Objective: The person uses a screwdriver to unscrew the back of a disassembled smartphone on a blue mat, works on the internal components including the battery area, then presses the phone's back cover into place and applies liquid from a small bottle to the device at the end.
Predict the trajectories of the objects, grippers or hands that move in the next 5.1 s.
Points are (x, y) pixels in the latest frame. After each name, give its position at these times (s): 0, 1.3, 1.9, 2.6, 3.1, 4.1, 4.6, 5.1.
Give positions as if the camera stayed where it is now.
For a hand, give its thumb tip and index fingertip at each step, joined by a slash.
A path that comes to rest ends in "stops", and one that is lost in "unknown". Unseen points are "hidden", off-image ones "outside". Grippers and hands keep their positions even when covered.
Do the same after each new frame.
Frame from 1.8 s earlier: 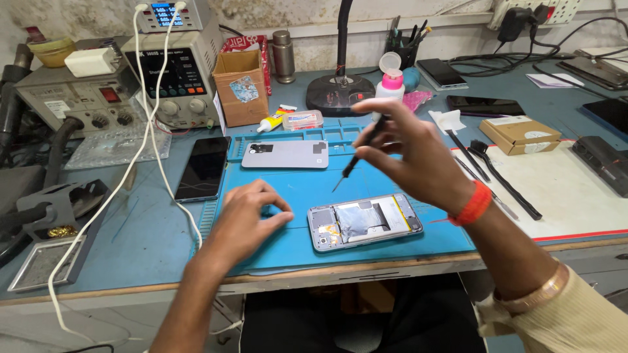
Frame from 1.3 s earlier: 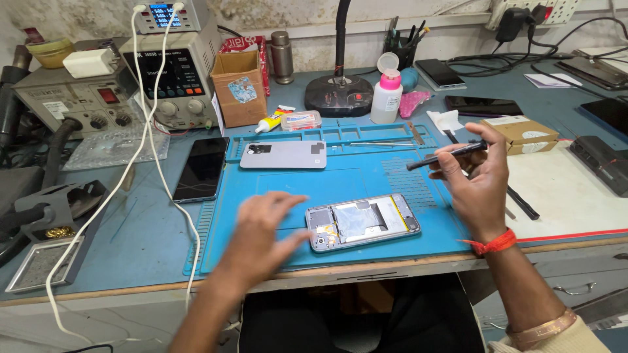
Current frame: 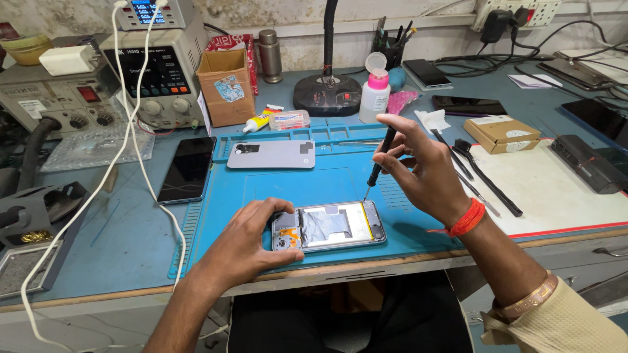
left hand: (302, 259)/(291, 212) (298, 255)/(285, 214) (300, 257)/(288, 215) (363, 169)/(362, 123) (384, 180)/(359, 124) (367, 206)/(366, 179) (360, 205)/(364, 199) (359, 203)/(357, 200)
right hand: (376, 160)/(381, 116) (360, 161)/(364, 116) (363, 158)/(361, 118) (365, 166)/(359, 125) (362, 160)/(361, 118) (368, 162)/(363, 118) (371, 162)/(366, 116) (380, 166)/(381, 119)

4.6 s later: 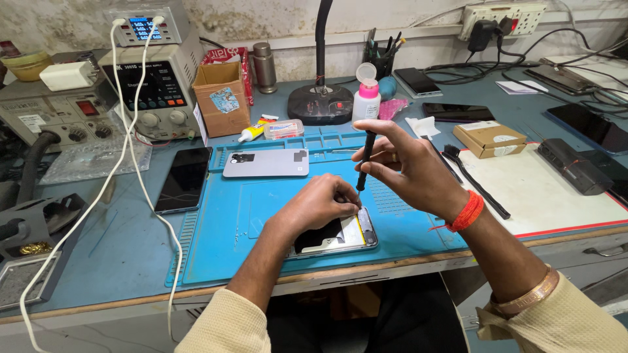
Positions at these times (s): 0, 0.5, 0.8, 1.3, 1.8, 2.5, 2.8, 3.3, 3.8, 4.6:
black precision screwdriver: (364, 167) (375, 170) (374, 170) (374, 170) (374, 169) (372, 170) (375, 171) (376, 172) (376, 173) (369, 172)
left hand: (355, 211)/(359, 205) (354, 210)/(352, 206) (353, 213)/(349, 208) (356, 216)/(346, 208) (354, 210)/(347, 202) (354, 199)/(345, 195) (288, 199)/(282, 190) (242, 224)/(237, 222) (308, 247)/(304, 210) (353, 221)/(355, 187)
right hand: (364, 169)/(358, 124) (373, 172)/(372, 127) (371, 172)/(372, 126) (371, 171)/(371, 128) (371, 170)/(371, 127) (365, 172)/(365, 128) (370, 169)/(377, 129) (371, 168)/(376, 129) (370, 169)/(370, 135) (365, 177)/(358, 135)

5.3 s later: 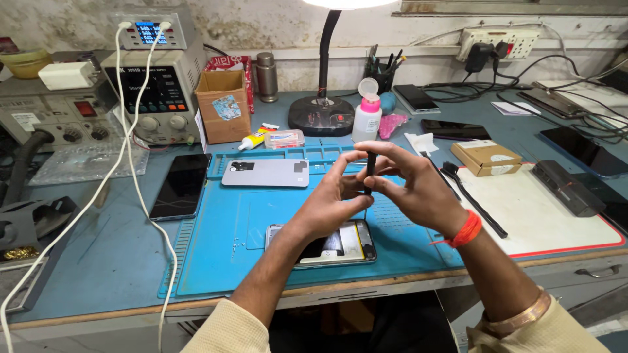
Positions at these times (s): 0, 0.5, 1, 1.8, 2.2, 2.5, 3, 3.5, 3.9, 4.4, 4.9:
black precision screwdriver: (368, 186) (374, 183) (374, 183) (376, 188) (372, 193) (370, 194) (367, 196) (363, 199) (364, 195) (366, 193) (370, 195)
left hand: (374, 203)/(368, 158) (372, 200)/(370, 165) (357, 222)/(363, 209) (343, 223)/(339, 216) (270, 224)/(266, 220) (241, 236)/(236, 234) (244, 240)/(240, 237) (245, 233)/(241, 233) (294, 275)/(293, 221) (300, 272)/(295, 224) (307, 269)/(302, 221)
right hand: (364, 182)/(354, 144) (373, 183)/(366, 142) (375, 183)/(369, 140) (376, 188)/(378, 142) (367, 195)/(369, 152) (360, 193)/(367, 150) (362, 197)/(356, 154) (357, 195)/(350, 156) (355, 200)/(353, 152) (355, 194)/(358, 152) (370, 196)/(363, 156)

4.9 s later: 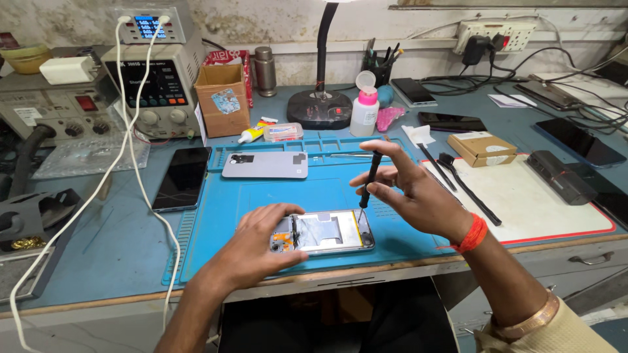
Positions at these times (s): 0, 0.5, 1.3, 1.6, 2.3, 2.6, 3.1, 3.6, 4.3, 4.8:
black precision screwdriver: (368, 186) (362, 187) (363, 186) (361, 187) (366, 185) (365, 184) (372, 193) (368, 197) (368, 199) (361, 198)
left hand: (307, 260)/(302, 213) (363, 205)/(358, 167) (373, 209)/(361, 153) (368, 210)/(356, 165) (361, 221)/(360, 187) (354, 226)/(355, 208) (324, 223)/(319, 219) (241, 226)/(242, 224) (323, 219)/(319, 171) (372, 214)/(352, 170)
right hand: (369, 188)/(361, 148) (359, 190)/(350, 146) (362, 185)/(352, 140) (354, 189)/(350, 144) (362, 188)/(358, 143) (363, 189)/(358, 140) (366, 196)/(364, 149) (357, 200)/(362, 154) (368, 202)/(360, 158) (357, 199)/(346, 156)

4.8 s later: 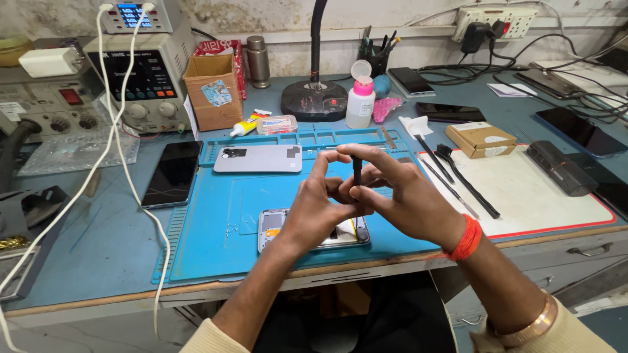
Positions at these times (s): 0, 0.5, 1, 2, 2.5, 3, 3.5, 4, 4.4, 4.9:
black precision screwdriver: (357, 191) (359, 189) (362, 194) (360, 193) (361, 191) (363, 191) (374, 183) (373, 186) (373, 186) (366, 191)
left hand: (368, 208)/(348, 163) (363, 210)/(355, 170) (373, 224)/(368, 168) (363, 215)/(366, 169) (359, 215)/(357, 169) (350, 229)/(356, 209) (338, 225)/(334, 219) (244, 220)/(243, 218) (228, 234)/(230, 231) (294, 254)/(288, 201)
right hand: (353, 193)/(341, 149) (358, 190)/(349, 146) (368, 199)/(353, 147) (367, 201)/(350, 151) (360, 200)/(352, 146) (365, 194)/(354, 144) (374, 187)/(371, 135) (368, 189)/(367, 141) (365, 188)/(368, 141) (361, 190)/(355, 152)

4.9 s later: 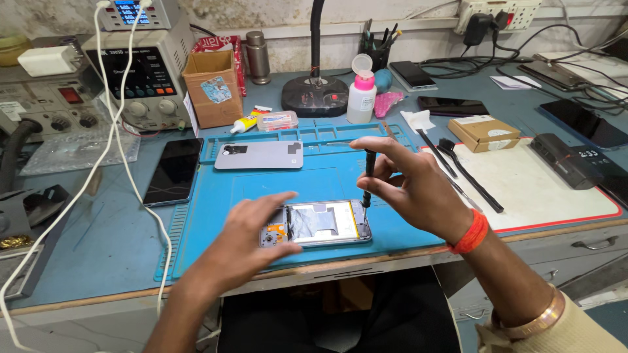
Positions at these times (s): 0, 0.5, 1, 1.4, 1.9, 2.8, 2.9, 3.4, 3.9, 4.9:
black precision screwdriver: (368, 186) (374, 181) (375, 180) (375, 179) (372, 179) (375, 177) (375, 174) stops
left hand: (296, 250)/(290, 197) (338, 248)/(332, 201) (380, 193)/(376, 153) (381, 201)/(376, 153) (375, 197)/(370, 147) (361, 219)/(363, 208) (363, 220)/(362, 213) (292, 203)/(287, 201) (242, 223)/(240, 220) (243, 224)/(242, 222)
right hand: (362, 185)/(356, 147) (368, 184)/(362, 134) (373, 176)/(360, 139) (378, 179)/(362, 135) (378, 184)/(358, 135) (375, 178)/(369, 128) (377, 177)/(372, 125) (374, 171)/(374, 124) stops

